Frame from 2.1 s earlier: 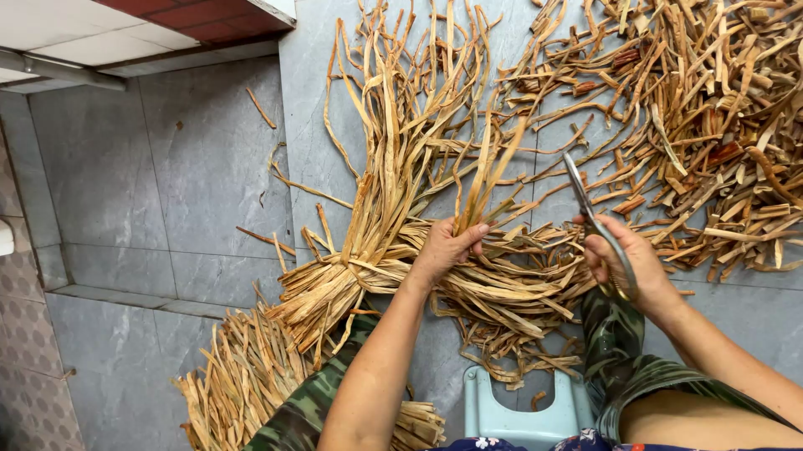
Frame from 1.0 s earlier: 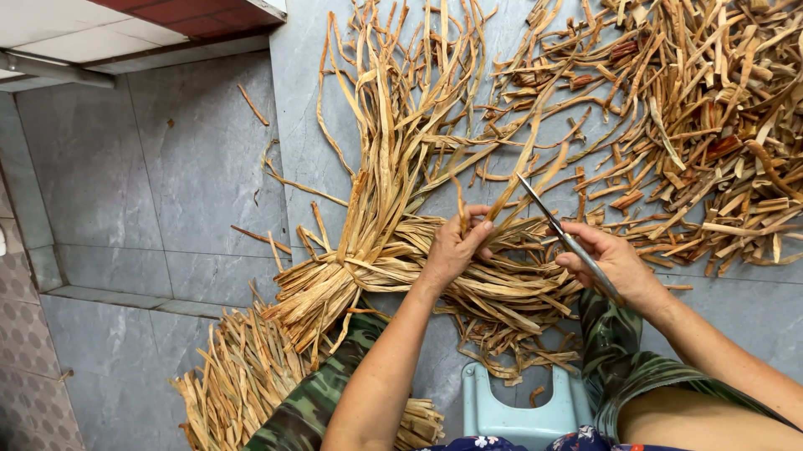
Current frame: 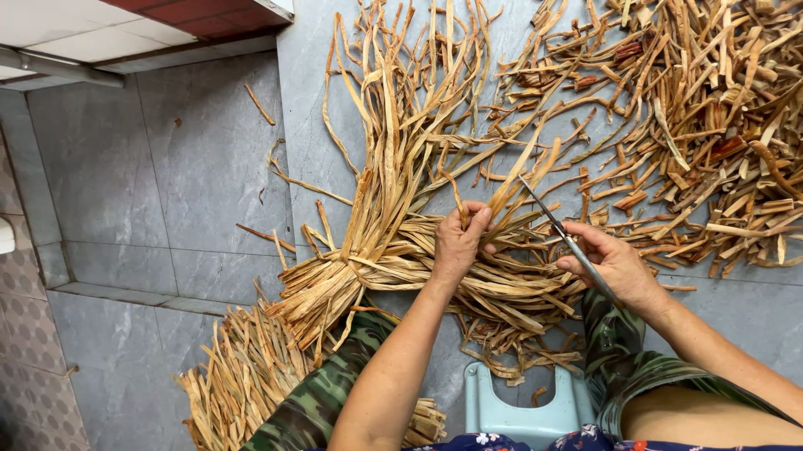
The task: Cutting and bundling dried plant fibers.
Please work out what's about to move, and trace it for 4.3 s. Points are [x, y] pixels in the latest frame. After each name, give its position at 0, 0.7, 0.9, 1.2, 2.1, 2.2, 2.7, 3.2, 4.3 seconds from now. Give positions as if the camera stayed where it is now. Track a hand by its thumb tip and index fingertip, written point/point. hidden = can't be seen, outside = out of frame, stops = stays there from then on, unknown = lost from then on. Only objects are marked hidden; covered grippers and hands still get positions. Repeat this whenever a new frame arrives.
metal scissors: [567, 239] [603, 246] [574, 253] [570, 251] [640, 221] [634, 219] [642, 186] [623, 166] [515, 288]
tied bundle of long dried plant fibers: [408, 244] [405, 242] [405, 242] [404, 242] [401, 239] [402, 238] [401, 237] [399, 241] [384, 227]
left hand: [487, 211]/[491, 212] [517, 243]/[514, 239] [517, 248]/[511, 242] [516, 246]/[507, 242] [503, 242]/[504, 228] [503, 247]/[503, 232] [504, 247]/[500, 230] [496, 268]/[487, 246] [438, 169]/[416, 129]
right hand: [561, 264]/[560, 228] [587, 264]/[585, 230] [567, 275]/[556, 241] [554, 266]/[545, 242] [642, 236]/[631, 221] [631, 236]/[620, 214] [636, 208]/[628, 201] [608, 183]/[627, 167] [525, 301]/[502, 268]

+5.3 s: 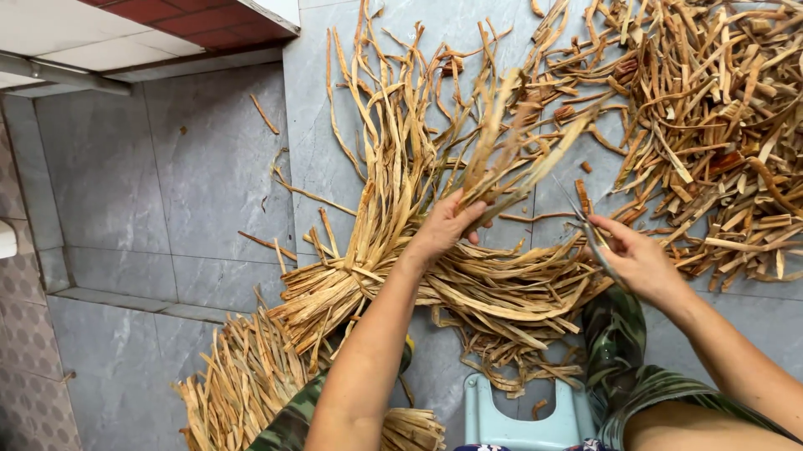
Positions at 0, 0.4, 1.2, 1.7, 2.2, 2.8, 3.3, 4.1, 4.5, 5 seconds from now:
metal scissors: [590, 232] [595, 261] [555, 237] [555, 233] [556, 230] [615, 231] [569, 235] [600, 214] [645, 206] [562, 256]
left hand: [486, 208]/[493, 193] [480, 201]/[487, 196] [487, 202]/[489, 194] [486, 199]/[493, 193] [493, 207]/[496, 196] [489, 207]/[487, 196] [473, 213]/[474, 206] [473, 234]/[470, 226] [478, 238]/[476, 229] [492, 230]/[495, 218]
right hand: [590, 251]/[591, 221] [594, 288]/[587, 247] [551, 264]/[551, 224] [548, 256]/[549, 218] [549, 255]/[552, 216] [605, 256]/[608, 216] [577, 243]/[551, 232] [616, 214]/[578, 213] [636, 225]/[626, 207] [556, 278]/[549, 247]

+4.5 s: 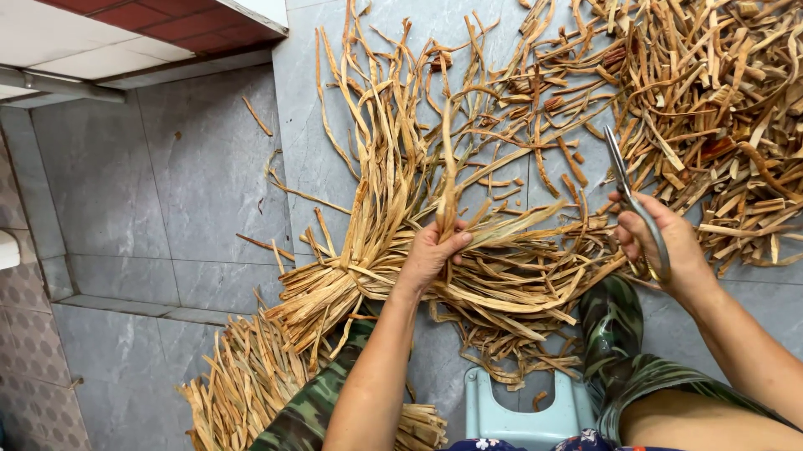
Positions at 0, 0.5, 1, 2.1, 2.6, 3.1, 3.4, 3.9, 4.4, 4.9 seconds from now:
metal scissors: [630, 198] [551, 250] [561, 244] [548, 263] [612, 221] [607, 188] [621, 191] [515, 282] [517, 284] [533, 212]
tied bundle of long dried plant fibers: [397, 249] [401, 252] [399, 253] [400, 253] [401, 252] [404, 251] [392, 250] [379, 252] [387, 247] [403, 257]
left hand: [467, 236]/[465, 227] [481, 228]/[484, 215] [492, 242]/[492, 224] [484, 233]/[494, 231] [481, 235]/[490, 233] [481, 242]/[490, 240] [506, 250]/[484, 208] [422, 180]/[417, 171] [438, 196]/[418, 175] [459, 236]/[466, 215]
right hand: [622, 217]/[612, 199] [545, 273]/[538, 242] [558, 266]/[547, 242] [546, 285]/[537, 257] [605, 239]/[596, 222] [606, 208]/[594, 200] [599, 203]/[603, 176] [524, 295]/[509, 263] [523, 294]/[508, 264] [537, 231]/[531, 202]

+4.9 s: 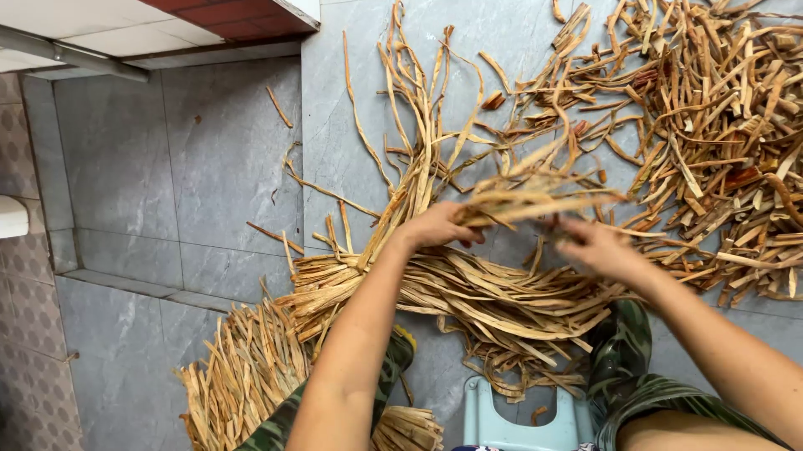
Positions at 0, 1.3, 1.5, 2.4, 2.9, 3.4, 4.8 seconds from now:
metal scissors: [555, 229] outside [536, 383] [512, 282] [506, 252] [552, 246] [512, 222]
tied bundle of long dried plant fibers: [420, 259] [415, 315] [413, 317] [434, 272] [432, 270] [422, 281] [414, 237]
left hand: [481, 245]/[488, 225] [421, 225]/[430, 215] [432, 234]/[433, 218] [449, 195]/[469, 197] [463, 205]/[465, 193] [466, 225]/[452, 194] [421, 182]/[432, 161]
right hand: [558, 248]/[553, 219] outside [539, 429]/[547, 348] [501, 311]/[518, 271] [495, 287]/[518, 245] [531, 268]/[537, 238] [516, 235]/[509, 218]

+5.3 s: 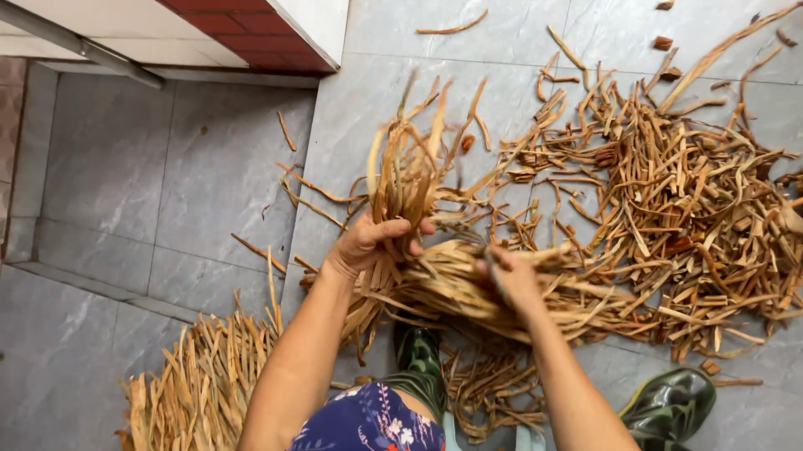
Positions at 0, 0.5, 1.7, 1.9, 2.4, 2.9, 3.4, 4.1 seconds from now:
metal scissors: [491, 259] [492, 283] [503, 257] [493, 252] [483, 254] [489, 249] [527, 239] [521, 242]
tied bundle of long dried plant fibers: [420, 263] [408, 282] [410, 273] stops
left hand: [404, 225]/[422, 207] [420, 192]/[435, 198] [432, 192]/[432, 185] [443, 197]/[445, 192] [423, 188]/[432, 187] [439, 199]/[444, 196] [433, 208]/[435, 204] [433, 203]/[445, 197]
right hand: [478, 271]/[484, 256] [490, 303]/[489, 286] [504, 283]/[499, 245] [491, 274]/[487, 241] [493, 269]/[479, 255] [475, 275]/[489, 234] [509, 256]/[529, 222] [512, 268]/[517, 226]

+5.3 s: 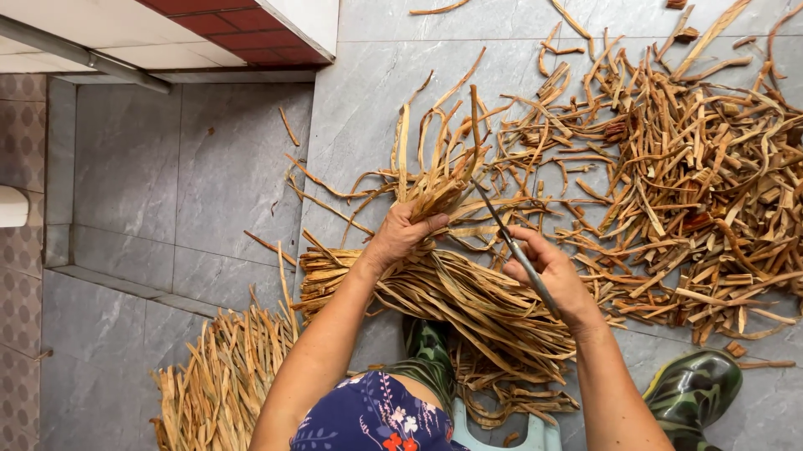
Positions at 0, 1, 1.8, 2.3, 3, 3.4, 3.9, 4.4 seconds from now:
metal scissors: [514, 247] [503, 246] [509, 248] [522, 239] [534, 227] [518, 241] [521, 255] [527, 233]
left hand: [446, 218]/[453, 200] [447, 225]/[452, 207] [433, 205]/[442, 201] [424, 219]/[433, 207] [418, 224]/[427, 212] [432, 241]/[439, 230] [403, 226]/[408, 216] [398, 225]/[403, 217]
right hand: [507, 267]/[506, 231] [497, 275]/[501, 234] [503, 271]/[502, 234] [515, 258]/[511, 230] [526, 250]/[520, 226] [509, 261]/[513, 224] [532, 272]/[513, 254] [526, 250]/[512, 236]

